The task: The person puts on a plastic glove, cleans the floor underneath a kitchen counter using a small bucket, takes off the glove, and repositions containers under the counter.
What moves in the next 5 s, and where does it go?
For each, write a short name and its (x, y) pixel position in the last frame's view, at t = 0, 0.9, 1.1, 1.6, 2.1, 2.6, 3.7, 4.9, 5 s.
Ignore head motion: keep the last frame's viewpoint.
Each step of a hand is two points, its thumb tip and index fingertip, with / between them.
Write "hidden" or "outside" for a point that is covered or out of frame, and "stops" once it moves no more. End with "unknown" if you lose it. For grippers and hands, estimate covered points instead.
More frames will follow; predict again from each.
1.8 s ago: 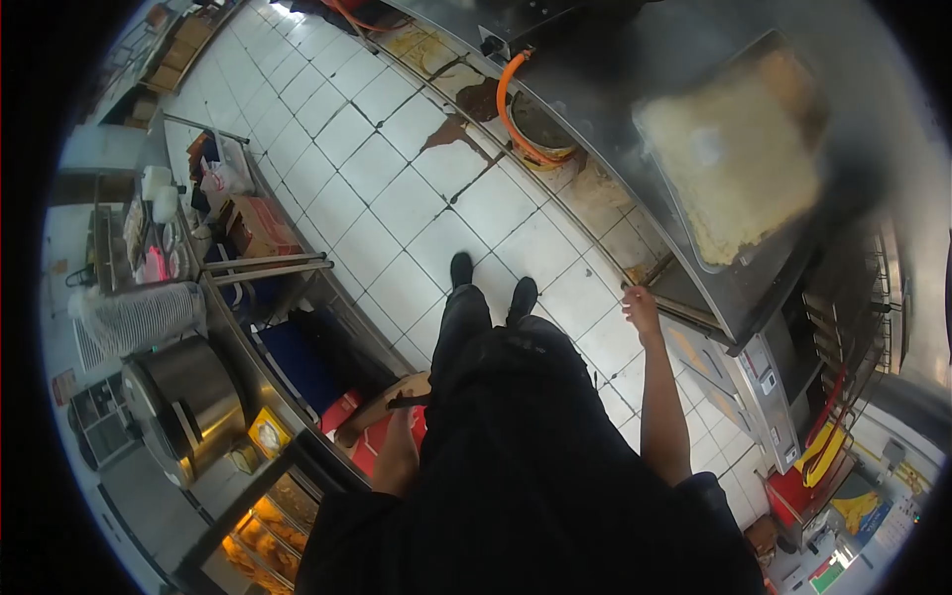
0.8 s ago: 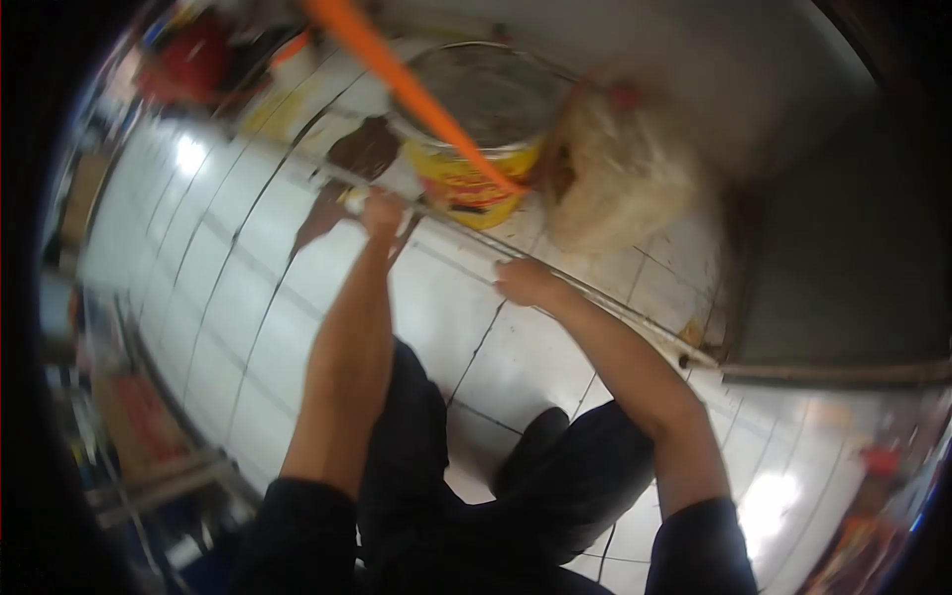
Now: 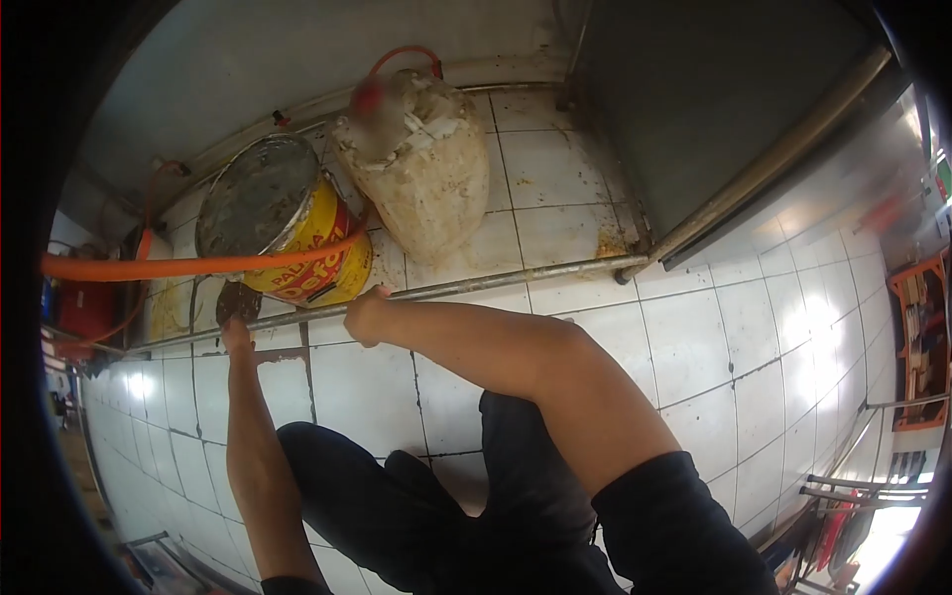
left hand: (238, 312)/(236, 314) (253, 303)/(254, 309) (262, 292)/(268, 301) (252, 287)/(264, 295) (251, 285)/(263, 294) (256, 282)/(269, 291) (257, 294)/(258, 298) (238, 318)/(224, 318) (229, 322)/(215, 328)

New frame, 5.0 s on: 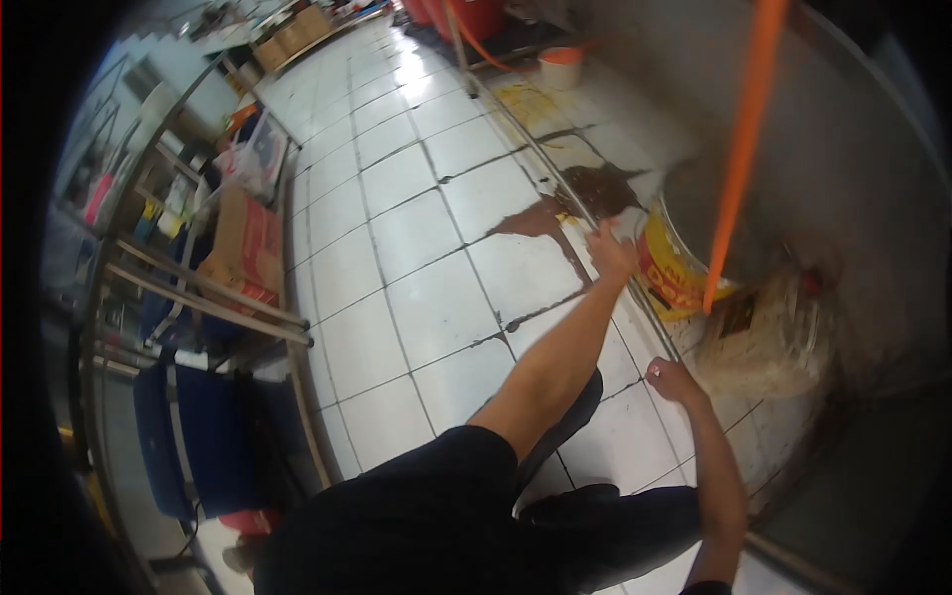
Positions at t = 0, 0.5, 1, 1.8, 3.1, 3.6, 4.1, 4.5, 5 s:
left hand: (624, 240)/(611, 224) (304, 508)/(303, 507) outside outside outside unknown
right hand: (652, 375)/(655, 369) (728, 450)/(722, 456) (67, 239)/(79, 262) unknown

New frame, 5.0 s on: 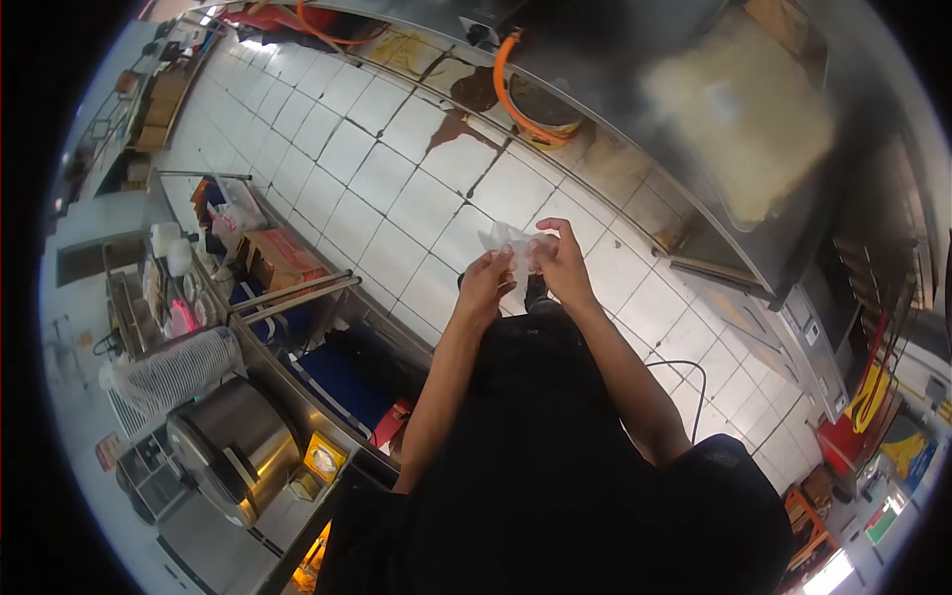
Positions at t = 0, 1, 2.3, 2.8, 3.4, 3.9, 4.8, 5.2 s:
clear plastic glove: (513, 253) (521, 189) (578, 188) (593, 187) (616, 190) (622, 246) (655, 232) (644, 219)
left hand: (507, 246)/(509, 257) (581, 209)/(559, 220) (603, 208)/(596, 203) (600, 211)/(589, 198) (610, 204)/(615, 202) (555, 183)/(549, 181) (508, 168)/(503, 172) (519, 163)/(513, 167)
right hand: (529, 240)/(537, 229) (567, 228)/(559, 228) (595, 205)/(583, 202) (616, 184)/(591, 188) (619, 177)/(622, 180) (623, 235)/(637, 236) (662, 222)/(673, 230) (649, 209)/(657, 206)

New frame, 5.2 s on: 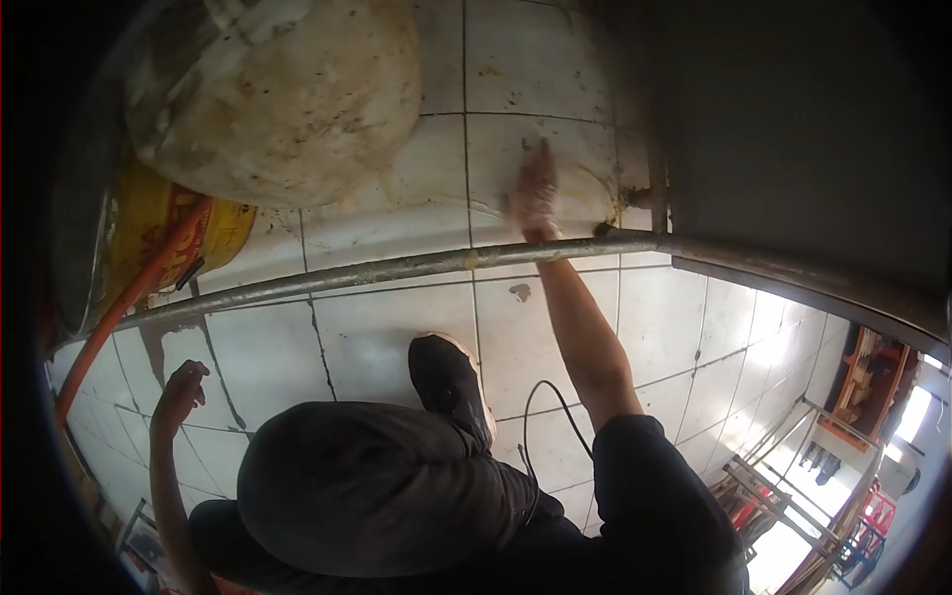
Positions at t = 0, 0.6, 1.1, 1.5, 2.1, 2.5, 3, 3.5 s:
clear plastic glove: (535, 193) (531, 185) (551, 204) (543, 240) (535, 222) (542, 212) (519, 214) (434, 205)
clump of yellow food scraps: hidden hidden (523, 187) (526, 208) hidden hidden hidden hidden
left hand: (195, 366)/(203, 377) (183, 363)/(194, 380) (173, 374)/(190, 392) (181, 364)/(196, 382) (186, 366)/(193, 376) (183, 372)/(188, 382) (170, 395)/(178, 400) (173, 389)/(181, 397)
right hand: (530, 163)/(542, 140) (512, 165)/(530, 144) (569, 184)/(548, 158) (542, 212)/(534, 190) (538, 198)/(524, 188) (545, 217)/(540, 208) (540, 277)/(532, 270) (502, 299)/(492, 296)

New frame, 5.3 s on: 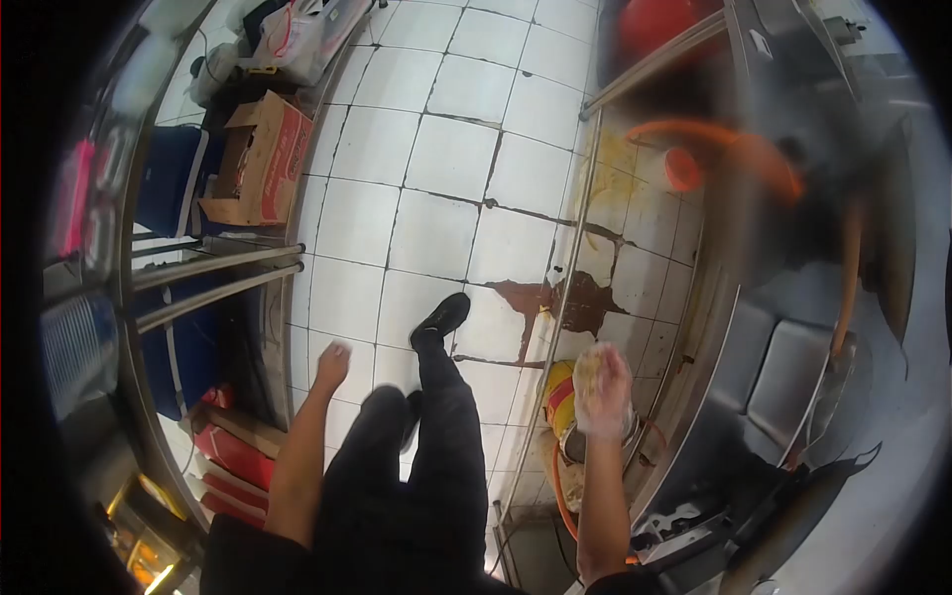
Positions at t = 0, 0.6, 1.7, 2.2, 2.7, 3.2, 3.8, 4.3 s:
small white bucket with orange interior: (677, 170) (677, 170) (674, 173) (676, 176) (669, 181) (666, 180) (634, 246) (627, 268)
clear plastic glove: (604, 394) (667, 244) (618, 272) (623, 288) (625, 296) (628, 284) (644, 284) (617, 274)
clump of yellow food scraps: (589, 367) (668, 219) (614, 259) (623, 273) (627, 283) (628, 270) hidden hidden
left hand: (346, 356)/(344, 354) (563, 206)/(558, 210) (666, 164)/(662, 165) (672, 164)/(666, 160) (665, 172)/(656, 172) (660, 168)/(655, 166) (633, 223)/(626, 222) (623, 246)/(618, 249)
right hand: (613, 355)/(611, 354) (680, 219)/(676, 207) (621, 272)/(627, 263) (618, 283)/(636, 283) (622, 291)/(639, 292) (620, 281)/(642, 280) (659, 280)/(658, 273) (618, 258)/(625, 262)

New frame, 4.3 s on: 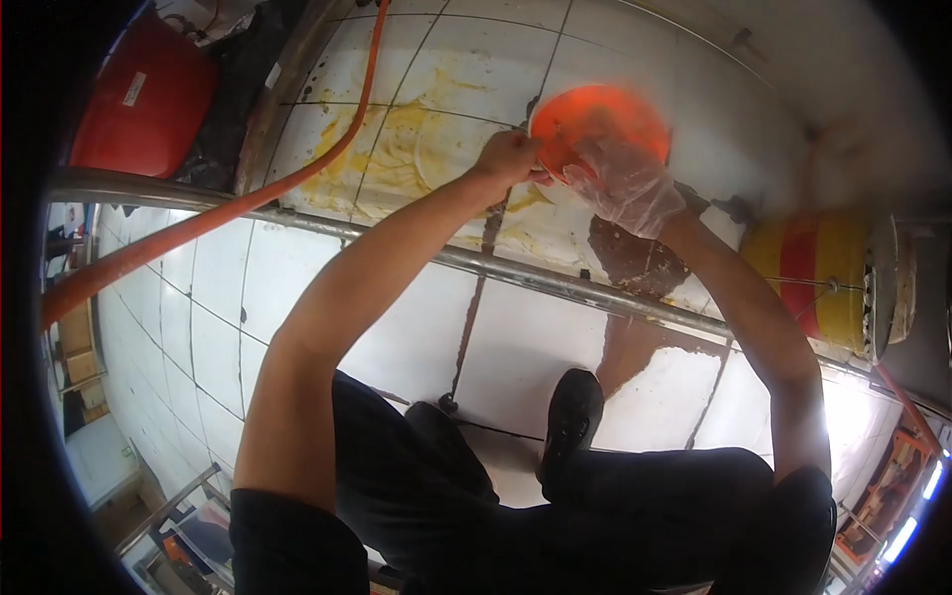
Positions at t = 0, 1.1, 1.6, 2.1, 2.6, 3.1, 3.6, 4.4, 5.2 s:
small white bucket with orange interior: (598, 137) (602, 145) (617, 139) stops
clear plastic glove: (625, 181) (741, 242) (697, 380) (668, 334) (659, 338) (671, 376) (683, 212) (676, 388) (610, 250)
small yellow food scrap: (658, 308) (658, 308) (658, 308) (654, 316) (648, 327) (638, 342) hidden hidden hidden
left hand: (540, 143)/(547, 154) (553, 145)/(553, 153) (545, 122)/(536, 134) (431, 151)/(436, 173) (438, 145)/(444, 172) (436, 142)/(442, 171) (443, 152)/(448, 180) (402, 138)/(415, 161) (306, 248)/(326, 271)
right hand: (579, 174)/(588, 148) (723, 203)/(709, 183) (688, 358)/(689, 345) (653, 306)/(658, 300) (641, 313)/(640, 299) (661, 338)/(649, 322) (650, 187)/(642, 163) (680, 357)/(675, 338) (599, 231)/(607, 215)

